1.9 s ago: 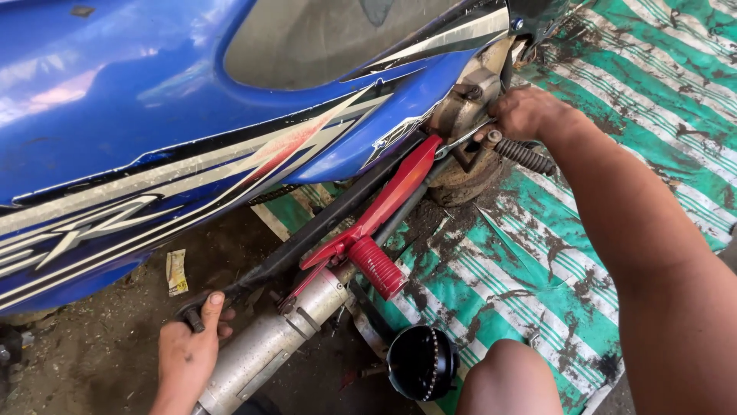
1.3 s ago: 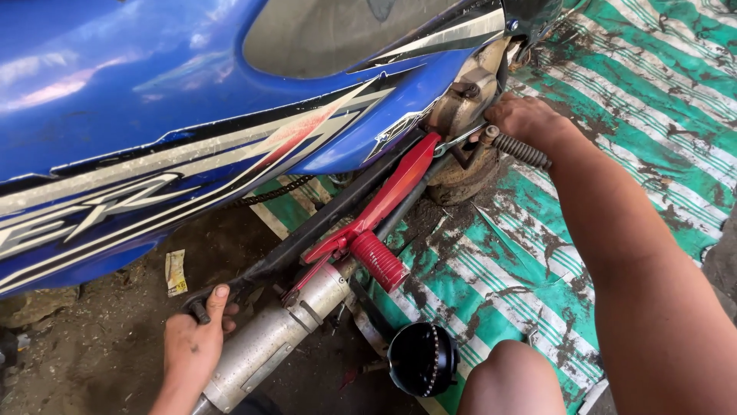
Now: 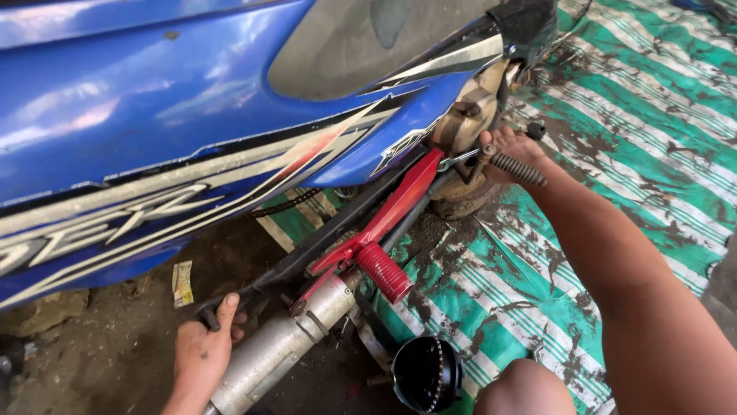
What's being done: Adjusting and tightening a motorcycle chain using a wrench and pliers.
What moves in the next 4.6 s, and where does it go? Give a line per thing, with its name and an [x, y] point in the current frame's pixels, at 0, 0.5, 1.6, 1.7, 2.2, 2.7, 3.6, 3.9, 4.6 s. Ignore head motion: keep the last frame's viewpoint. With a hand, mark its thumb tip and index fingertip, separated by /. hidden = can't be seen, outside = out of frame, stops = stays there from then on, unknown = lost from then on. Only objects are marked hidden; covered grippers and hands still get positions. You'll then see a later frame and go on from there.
silver combination wrench: [469, 156] [465, 150] [617, 93] [637, 172] [443, 267] [443, 246] [437, 177] [455, 180] [462, 129]
black motorcycle swingarm: [319, 242] [315, 238] [313, 235] [310, 236] [300, 229] [288, 224] [286, 224] [293, 220] [297, 224]
left hand: [233, 297]/[240, 328] [230, 296]/[237, 324] [230, 300]/[232, 328] [226, 296]/[231, 318] [209, 285]/[211, 300] [178, 276]/[188, 292] [189, 273]/[196, 293] [191, 273]/[198, 292] [198, 278]/[197, 283]
right hand: [490, 155]/[491, 146] [492, 132]/[491, 136] [604, 137]/[615, 134] [569, 208]/[570, 201] [451, 296]/[441, 314] [450, 272]/[434, 277] [443, 187]/[445, 202] [471, 188]/[478, 190] [489, 114]/[479, 112]

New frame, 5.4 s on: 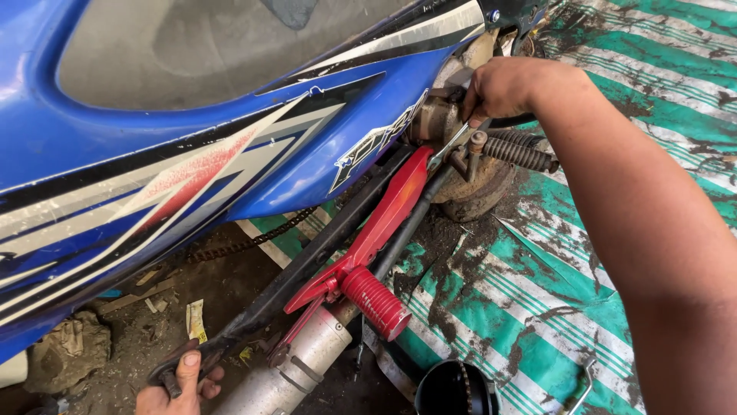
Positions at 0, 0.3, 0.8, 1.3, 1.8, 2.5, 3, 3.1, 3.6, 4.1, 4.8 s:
silver combination wrench: [456, 138] [458, 140] [454, 138] [449, 142] [586, 12] [413, 287] [408, 293] [407, 293] [401, 299] [403, 296] [397, 300]
black motorcycle swingarm: [299, 271] [299, 272] [293, 272] [291, 268] [295, 258] [272, 308] [243, 324] [261, 320] [288, 327] [278, 327] [248, 333]
left hand: [193, 354]/[194, 351] [191, 357]/[192, 351] [190, 357]/[193, 354] [190, 351]/[197, 359] [191, 353]/[208, 371] [193, 390]/outside [160, 384]/outside outside [198, 373]/[243, 365] [182, 371]/[235, 370] [134, 378]/[206, 399]
right hand: [476, 125]/[468, 123] [481, 125]/[471, 119] [468, 130]/[479, 119] [480, 134]/[470, 122] [613, 36]/[628, 26] [391, 320]/[409, 323] [385, 327]/[404, 316] [386, 329]/[405, 316] [382, 330]/[400, 323] stops

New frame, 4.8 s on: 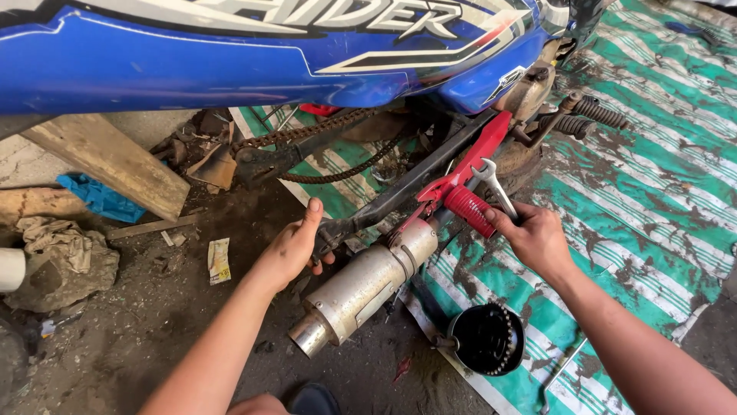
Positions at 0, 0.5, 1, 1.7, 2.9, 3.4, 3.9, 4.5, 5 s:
black motorcycle swingarm: [403, 188] [407, 184] [408, 181] [409, 182] [408, 190] [417, 178] stops
left hand: [315, 197]/[333, 244] [335, 209]/[329, 232] [329, 213]/[330, 244] [326, 216]/[328, 254] [316, 219]/[337, 230] [333, 194]/[325, 218] [335, 194]/[338, 217] [330, 201]/[340, 202] [328, 203]/[337, 199]
right hand: [488, 215]/[493, 217] [486, 215]/[494, 221] [481, 215]/[489, 220] [478, 217]/[487, 225] [477, 228]/[488, 226] [477, 226]/[489, 218] [474, 228]/[482, 212] [479, 227]/[485, 214] [478, 227]/[490, 235]

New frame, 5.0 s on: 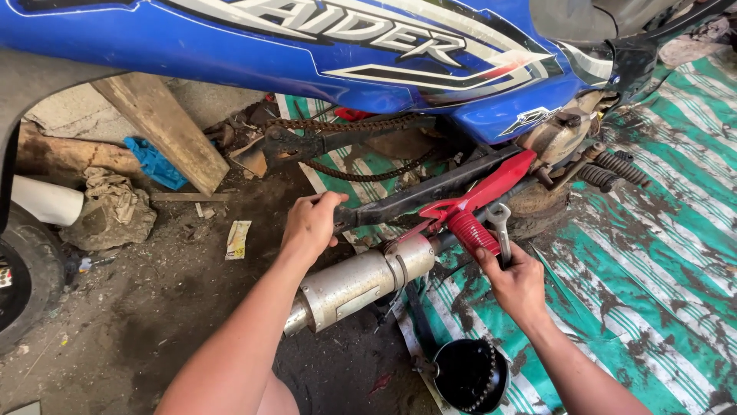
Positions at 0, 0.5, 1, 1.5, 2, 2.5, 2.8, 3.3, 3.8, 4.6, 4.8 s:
left hand: [332, 202]/[343, 201] [337, 197]/[339, 198] [336, 201]/[345, 201] [338, 199]/[346, 200] [340, 198]/[347, 200] [337, 197]/[346, 199] [337, 197]/[346, 198] [336, 201]/[345, 203] [336, 199]/[343, 202] [338, 195]/[342, 201] [338, 186]/[339, 197]
right hand: [473, 252]/[485, 262] [472, 249]/[488, 266] [472, 246]/[487, 262] [473, 245]/[490, 263] [474, 243]/[488, 260] [475, 242]/[489, 259] [473, 243]/[490, 261] [471, 242]/[489, 258] [472, 240]/[487, 254] [469, 244]/[479, 235] [469, 244]/[479, 235]

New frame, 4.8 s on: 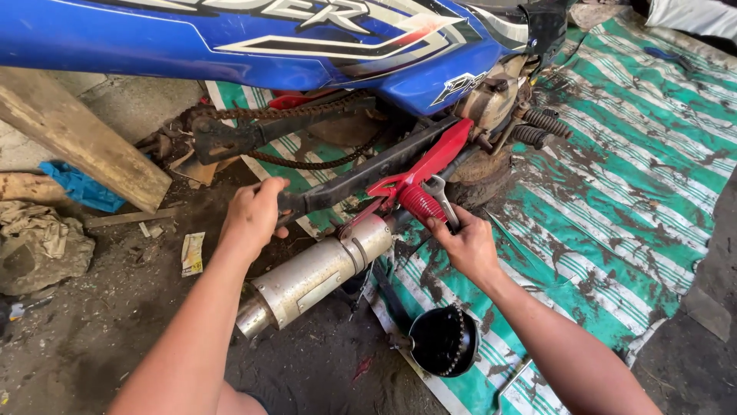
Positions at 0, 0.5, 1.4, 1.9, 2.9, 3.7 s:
black motorcycle swingarm: [363, 175] [364, 172] [369, 170] [367, 176] [370, 202] [363, 213]
left hand: [284, 185]/[289, 197] [281, 176]/[281, 191] [288, 177]/[292, 193] [287, 185]/[295, 194] [296, 238]/[310, 223] [297, 216]/[315, 233]

